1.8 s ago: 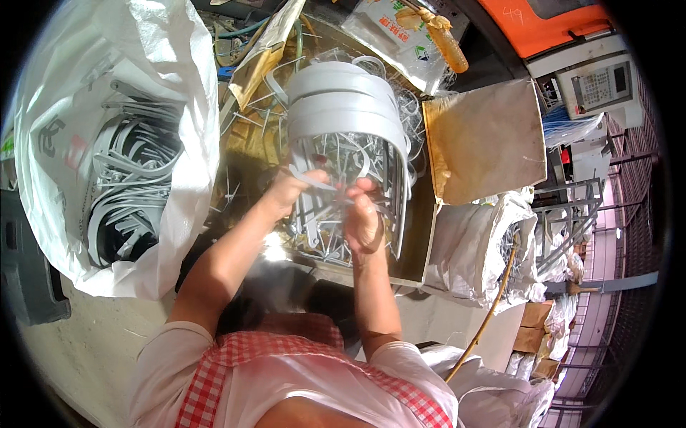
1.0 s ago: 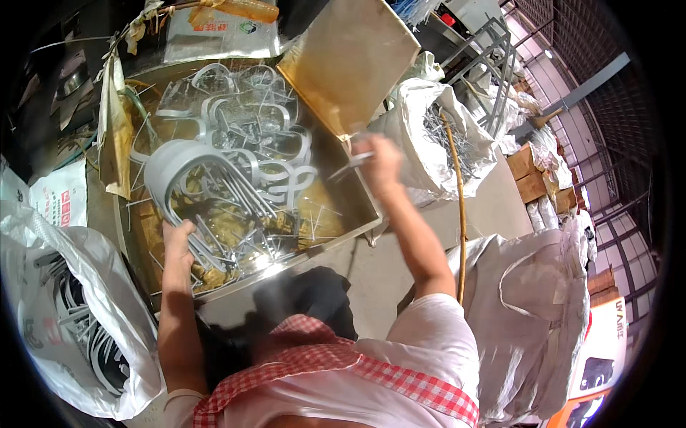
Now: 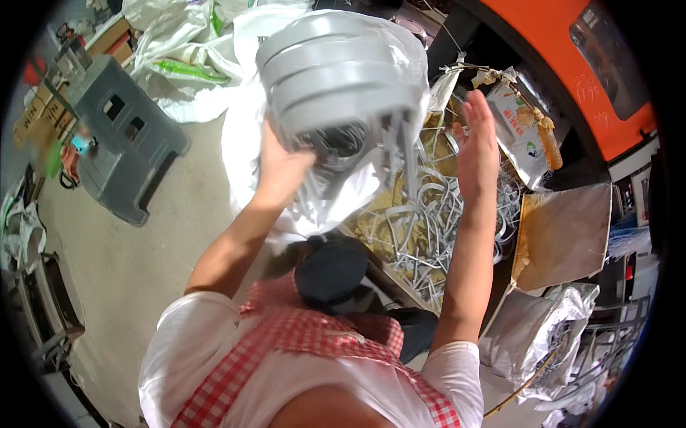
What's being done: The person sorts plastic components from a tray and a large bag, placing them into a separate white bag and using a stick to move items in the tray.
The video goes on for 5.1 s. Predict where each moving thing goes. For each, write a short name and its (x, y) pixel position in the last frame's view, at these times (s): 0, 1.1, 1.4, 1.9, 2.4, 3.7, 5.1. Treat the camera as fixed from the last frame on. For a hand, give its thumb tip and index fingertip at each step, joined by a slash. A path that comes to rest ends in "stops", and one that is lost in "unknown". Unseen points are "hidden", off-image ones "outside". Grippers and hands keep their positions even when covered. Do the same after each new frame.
bundle of grey plastic handles: (338, 107) (303, 122) (339, 126) stops
bundle of grey plastic handles: hidden hidden hidden hidden (444, 233) (423, 196) (416, 188)
left hand: (311, 154)/(291, 107) (307, 130)/(275, 144) (374, 188)/(370, 156) (419, 218)/(421, 212) (415, 228)/(433, 202) (425, 194)/(423, 197) (419, 176)/(421, 171)
right hand: (460, 120)/(464, 97) (464, 162)/(458, 156) (430, 239)/(430, 240) (380, 243)/(403, 225) (447, 253)/(449, 236) (462, 267)/(460, 269) (409, 248)/(396, 251)

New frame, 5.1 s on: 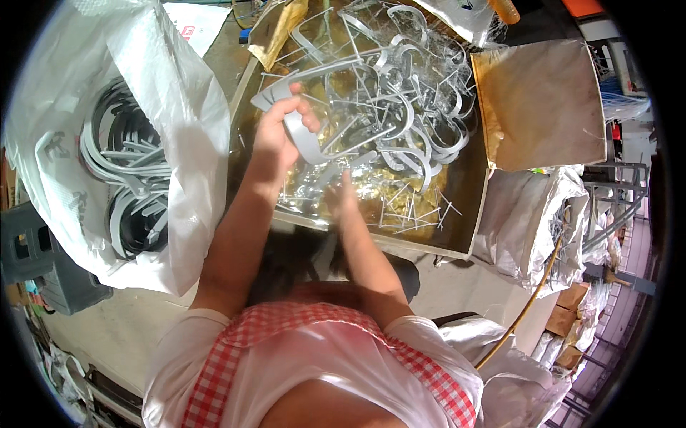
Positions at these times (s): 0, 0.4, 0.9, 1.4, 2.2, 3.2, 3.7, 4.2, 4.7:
bundle of grey plastic handles: (300, 118) (282, 102) (295, 97) (299, 118) (363, 130) (337, 182) (336, 119) (359, 149) (355, 135)
left hand: (293, 100)/(298, 88) (277, 87)/(282, 78) (341, 124)/(334, 117) (316, 127)/(320, 113) (370, 184)/(375, 160) (303, 249)/(313, 233) (335, 164)/(330, 152) (346, 132)/(367, 121) (321, 102)/(355, 103)
right hand: (345, 171)/(333, 176) (322, 169)/(326, 165) (454, 129)/(456, 136) (377, 155)/(380, 160) (405, 110)/(401, 106) (335, 129)/(320, 135) (472, 91)/(459, 96) (372, 208)/(362, 183) (381, 160)/(394, 128)

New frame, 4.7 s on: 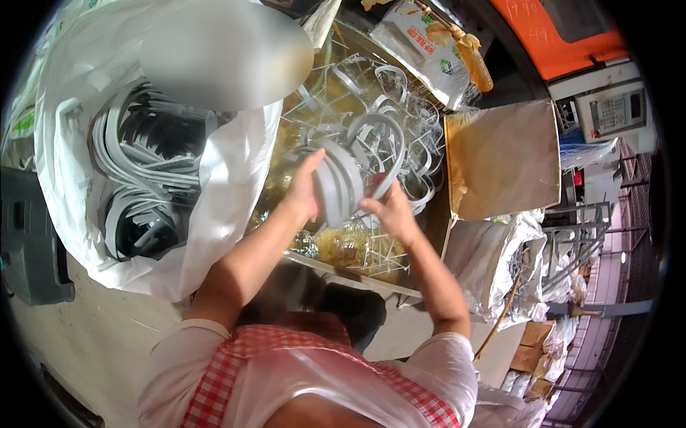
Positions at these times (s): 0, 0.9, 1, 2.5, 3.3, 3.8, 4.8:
bundle of grey plastic handles: (343, 180) (335, 187) (336, 187) (365, 160) (346, 137) (346, 160) (353, 156)
thin grey plastic sprue: hidden hidden hidden (396, 263) (392, 227) (422, 254) hidden
left hand: (321, 148)/(346, 152) (333, 172)/(367, 177) (337, 179)/(368, 181) (341, 177)/(329, 153) (321, 152)/(316, 146) (321, 167)/(315, 166) (247, 360)/(87, 197)
right hand: (361, 202)/(374, 176) (384, 197)/(389, 171) (384, 188)/(386, 162) (384, 180)/(392, 168) (406, 208)/(377, 176) (397, 231)/(399, 225) (345, 189)/(351, 162)

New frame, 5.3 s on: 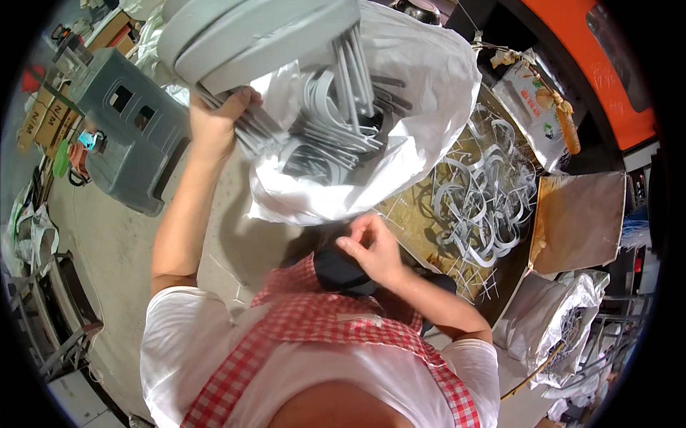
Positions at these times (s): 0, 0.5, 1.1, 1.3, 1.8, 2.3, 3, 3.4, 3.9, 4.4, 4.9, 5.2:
bundle of grey plastic handles: (273, 53) (330, 105) (341, 183) (319, 178) (320, 170) (367, 144) stops
white woven sack of handles: (359, 123) (365, 138) (348, 154) (353, 147) (366, 151) (366, 151) (336, 96) (346, 129) stops
left hand: (250, 91)/(241, 76) (270, 106)/(274, 53) (301, 146)/(338, 138) (299, 145)/(332, 142) (318, 149)/(342, 134) (326, 130)/(337, 96) (248, 48)/(254, 50) (283, 8)/outside (462, 263)/(464, 257) (454, 247)/(455, 243) (453, 248)/(455, 239) (460, 221)/(456, 202)
right hand: (346, 228)/(360, 212) (341, 238)/(337, 228) (324, 271)/(323, 263) (319, 271)/(315, 261) (407, 239)/(410, 227) (432, 177)/(455, 156) (420, 118)/(419, 101) (446, 162)/(435, 153) (479, 263)/(477, 265) (485, 256)/(473, 255) (475, 222)/(473, 221) (478, 209)/(483, 199)

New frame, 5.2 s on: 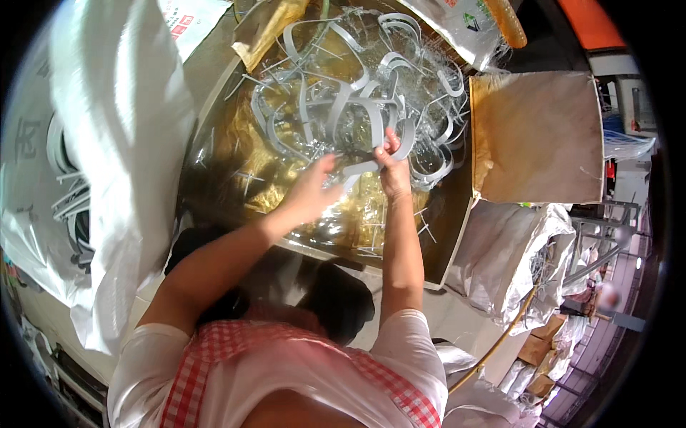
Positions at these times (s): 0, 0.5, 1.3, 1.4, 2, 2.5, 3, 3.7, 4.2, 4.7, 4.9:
bundle of grey plastic handles: (359, 123) (329, 131) (324, 145) (311, 130) (304, 98) (333, 124) (319, 109) (282, 150) (309, 158) (265, 123) (286, 104)
left hand: (339, 187)/(331, 157) (315, 144)/(309, 128) (323, 181)/(318, 171) (316, 164)/(313, 154) (285, 145)/(284, 143) (294, 169)/(298, 168) (332, 158)/(326, 147) (305, 146)/(307, 124) (320, 171)/(335, 154) (280, 115)/(293, 108) (327, 154)/(330, 132)
right hand: (374, 151)/(382, 133) (373, 180)/(375, 167) (402, 158)/(407, 142) (403, 176)/(400, 177) (376, 174)/(333, 174) (418, 171)/(407, 159) (430, 172)/(466, 141) (381, 191)/(382, 164) (372, 142)/(377, 130) (364, 171)/(373, 166) (408, 188)/(404, 180)

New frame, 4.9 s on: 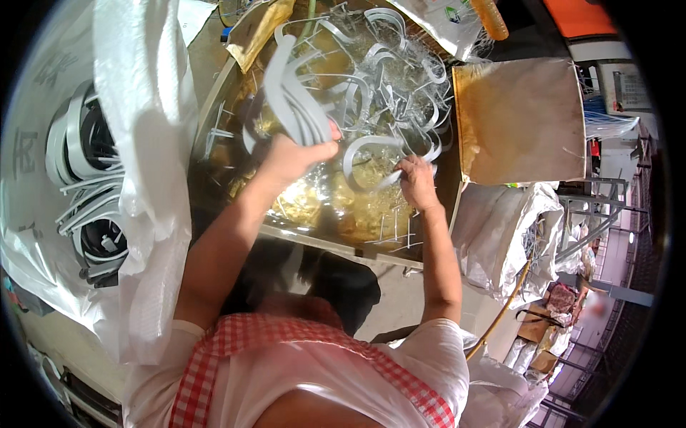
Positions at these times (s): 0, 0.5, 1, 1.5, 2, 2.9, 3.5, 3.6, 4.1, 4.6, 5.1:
bundle of grey plastic handles: (292, 102) (340, 174) (307, 174) (344, 134) (335, 126) (318, 103) (400, 249) (417, 289) hidden (80, 290) (86, 278)
white woven sack of handles: (99, 177) (99, 177) (99, 177) (99, 177) (99, 177) (99, 177) (99, 177) (99, 177) (91, 199) (59, 243) (62, 232)
left hand: (333, 147)/(333, 126) (357, 206)/(371, 187) (275, 143)/(292, 131) (296, 158)/(296, 137) (288, 151)/(295, 131) (287, 144)/(284, 131) (302, 285)/(263, 220) (271, 345)/(191, 315) (56, 285)/(38, 258) (29, 319)/(24, 296) (336, 273)/(345, 257)
right hand: (403, 176)/(399, 169) (370, 146)/(373, 113) (333, 156)/(335, 142) (357, 162)/(374, 142) (382, 172)/(372, 135) (546, 238)/(570, 241) (392, 223)/(403, 179) (410, 211)/(417, 158) (33, 97)/(47, 77) (79, 268)/(75, 214) (298, 175)/(303, 168)

